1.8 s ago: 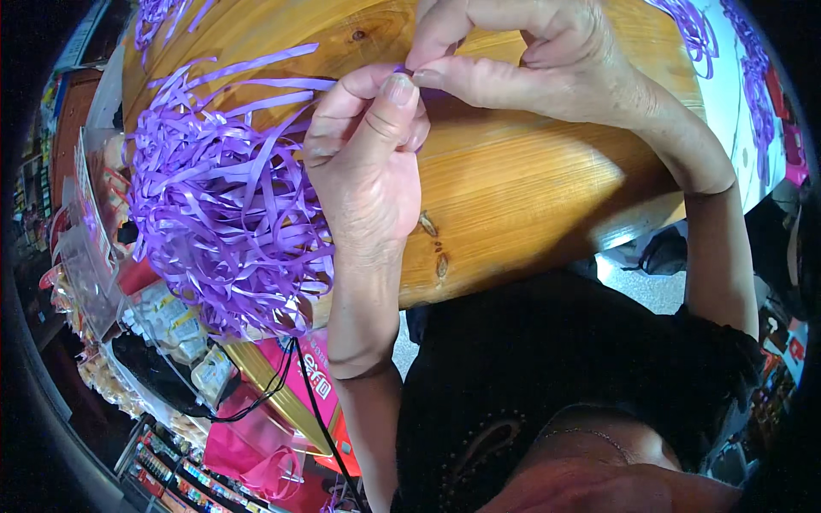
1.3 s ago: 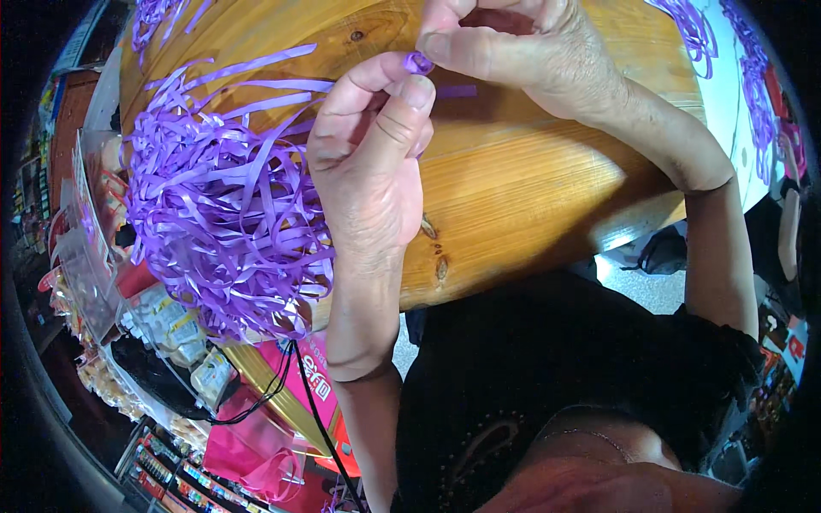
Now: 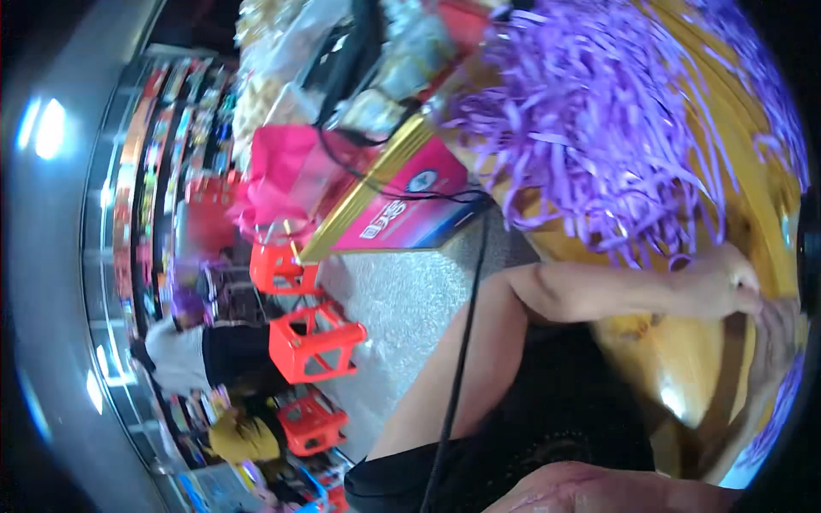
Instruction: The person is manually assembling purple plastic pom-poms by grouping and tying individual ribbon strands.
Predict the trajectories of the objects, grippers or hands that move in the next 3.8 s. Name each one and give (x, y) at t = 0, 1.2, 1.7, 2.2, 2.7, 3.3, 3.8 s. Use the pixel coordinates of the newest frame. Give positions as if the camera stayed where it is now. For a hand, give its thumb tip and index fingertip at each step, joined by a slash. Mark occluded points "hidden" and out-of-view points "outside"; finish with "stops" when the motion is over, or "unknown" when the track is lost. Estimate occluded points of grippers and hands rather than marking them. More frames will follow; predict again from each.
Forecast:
purple ribbon strand with knotted ends: hidden hidden (753, 260) (754, 234) (731, 312) (735, 304) (742, 272)
left hand: (750, 312)/(743, 310) (762, 268)/(756, 270) (751, 250)/(751, 249) (754, 231)/(758, 234) (682, 94)/(709, 134) (715, 162)/(711, 124) (729, 248)/(730, 241)
right hand: (755, 308)/(756, 286) (770, 304)/(773, 285) (757, 282)/(764, 264) (712, 276)/(741, 229) (754, 319)/(755, 295) (765, 324)/(766, 307) (763, 339)/(768, 322)

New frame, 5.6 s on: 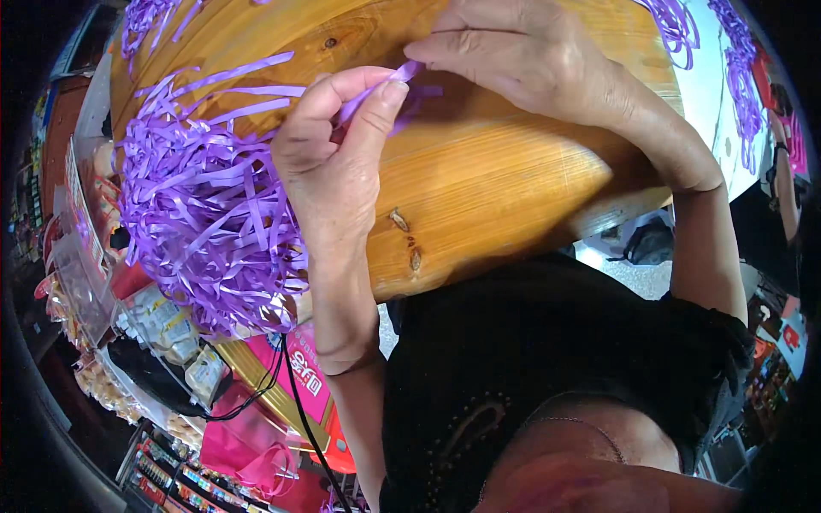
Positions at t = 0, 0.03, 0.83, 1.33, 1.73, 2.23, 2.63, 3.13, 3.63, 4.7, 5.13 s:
purple ribbon strand with knotted ends: (395, 78) (391, 81) (394, 49) (398, 65) (405, 73) (394, 94) (388, 108) (370, 72) (366, 69) (384, 71) (377, 76)
left hand: (397, 87)/(386, 73) (394, 87)/(383, 74) (391, 73)/(378, 59) (407, 82)/(393, 68) (399, 85)/(400, 73) (392, 84)/(390, 75) (383, 73)/(375, 68) (379, 80)/(368, 72) (357, 83)/(361, 70) (382, 81)/(377, 70) (374, 90)/(369, 76)
right hand: (453, 47)/(432, 40) (454, 53)/(432, 46) (437, 55)/(392, 28) (432, 76)/(417, 53) (438, 94)/(401, 67) (437, 92)/(403, 70) (416, 65)/(419, 35) (405, 71)/(405, 62) (393, 69)/(377, 65) (416, 77)/(419, 65) (413, 74)/(405, 63)

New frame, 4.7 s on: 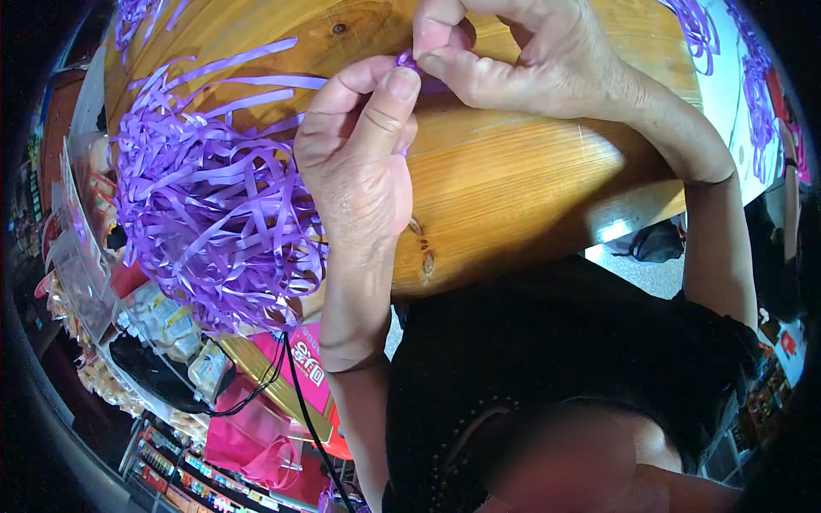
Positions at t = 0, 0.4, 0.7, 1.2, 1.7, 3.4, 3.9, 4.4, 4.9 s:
purple ribbon strand with knotted ends: (405, 62) (398, 68) (418, 67) (428, 64) (418, 64) (404, 70) (368, 95) (350, 130) (502, 26)
left hand: (402, 73)/(395, 60) (393, 83)/(386, 66) (418, 84)/(405, 71) (423, 88)/(404, 60) (416, 81)/(399, 63) (393, 81)/(376, 67) (350, 145)/(334, 129) (306, 211)/(285, 194) (377, 207)/(360, 206)
right hand: (444, 71)/(448, 58) (443, 69)/(432, 55) (464, 77)/(460, 73) (468, 75)/(463, 69) (460, 60)/(450, 54) (450, 79)/(408, 23) unknown

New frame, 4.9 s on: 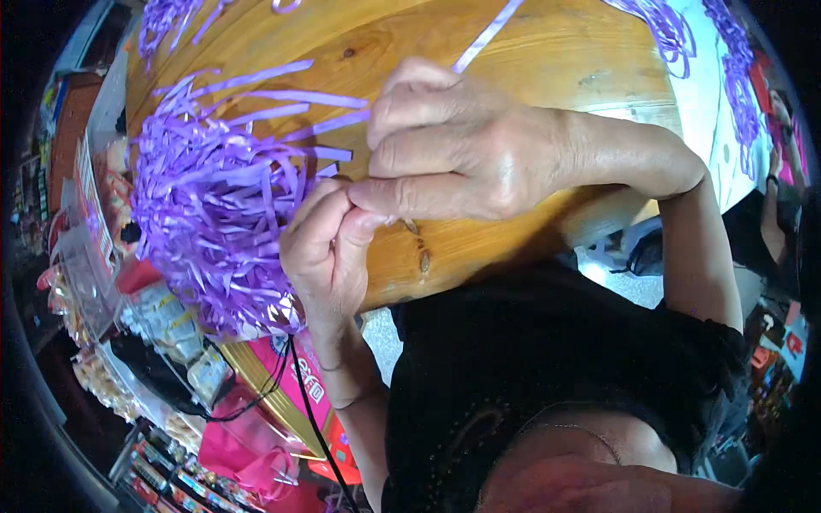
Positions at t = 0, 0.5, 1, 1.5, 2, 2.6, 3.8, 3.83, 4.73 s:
purple ribbon strand with knotted ends: (475, 49) (431, 119) (442, 87) (440, 75) (424, 97) (429, 102) (421, 105) (421, 105) (425, 120)
left hand: (377, 199)/(363, 202) (307, 220)/(295, 219) (181, 298)/(192, 296) (163, 316)/(171, 306) (205, 207)/(197, 184) (377, 121)/(371, 102) (419, 120)/(402, 105) (420, 120)/(403, 105) (431, 127)/(415, 113)
right hand: (413, 211)/(375, 189) (501, 110)/(500, 93) (640, 36)/(640, 27) (657, 25)/(650, 12) (668, 5)/outside (490, 73)/(463, 48) (454, 108)/(426, 75) (452, 108)/(426, 75) (470, 127)/(447, 106)

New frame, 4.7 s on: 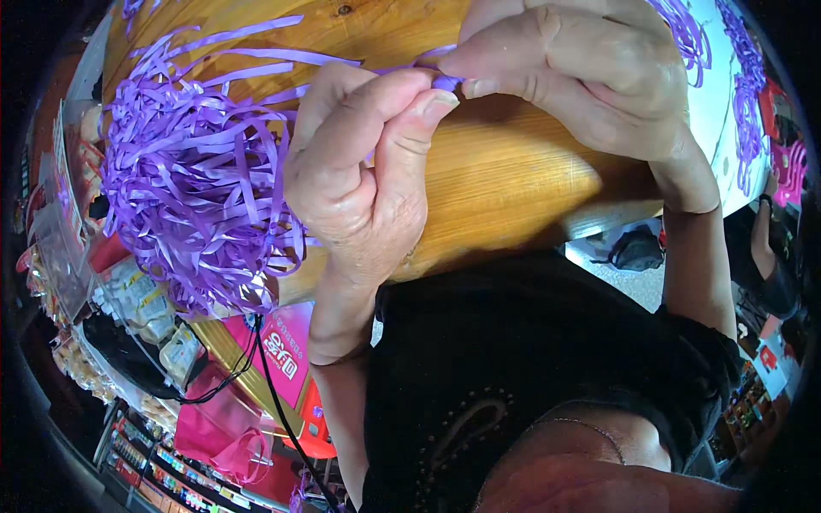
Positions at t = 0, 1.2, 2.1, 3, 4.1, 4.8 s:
purple ribbon strand with knotted ends: (444, 82) (450, 84) (487, 114) (474, 72) (455, 83) (451, 73)
left hand: (446, 92)/(431, 73) (444, 102)/(428, 79) (470, 121)/(461, 103) (461, 94)/(444, 77) (444, 107)/(436, 79) (433, 87)/(441, 77)
right hand: (501, 98)/(478, 68) (481, 112)/(459, 65) (500, 120)/(483, 106) (507, 81)/(475, 41) (498, 85)/(485, 59) (499, 79)/(478, 50)

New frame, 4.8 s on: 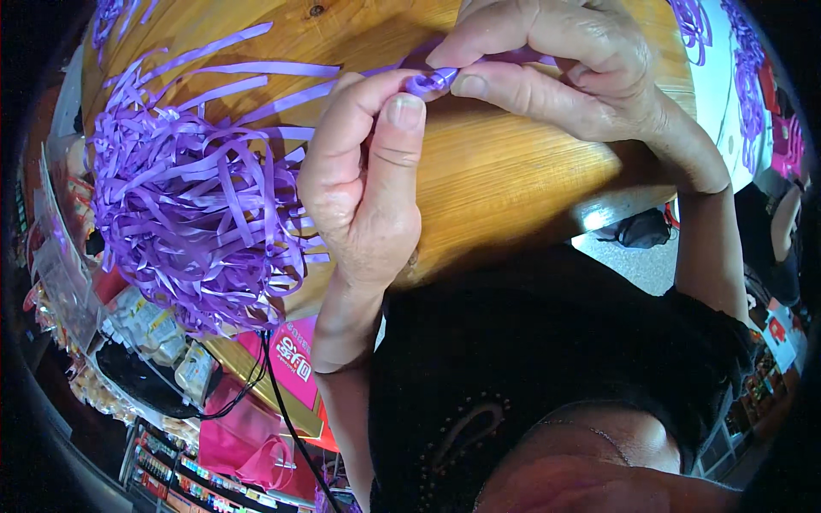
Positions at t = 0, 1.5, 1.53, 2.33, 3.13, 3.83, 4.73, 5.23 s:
purple ribbon strand with knotted ends: (431, 82) (424, 71) (424, 71) (431, 86) (430, 81) (437, 84) (449, 97) (452, 105)
left hand: (413, 99)/(421, 84) (392, 93)/(424, 97) (392, 93)/(424, 97) (424, 103)/(410, 72) (420, 103)/(415, 83) (432, 99)/(423, 80) (445, 107)/(430, 88) (459, 113)/(436, 93)
right hand: (487, 87)/(460, 54) (492, 103)/(451, 107) (493, 104)/(451, 108) (450, 61)/(455, 101) (486, 100)/(447, 55) (487, 97)/(457, 60) (489, 100)/(469, 76) (498, 115)/(469, 90)

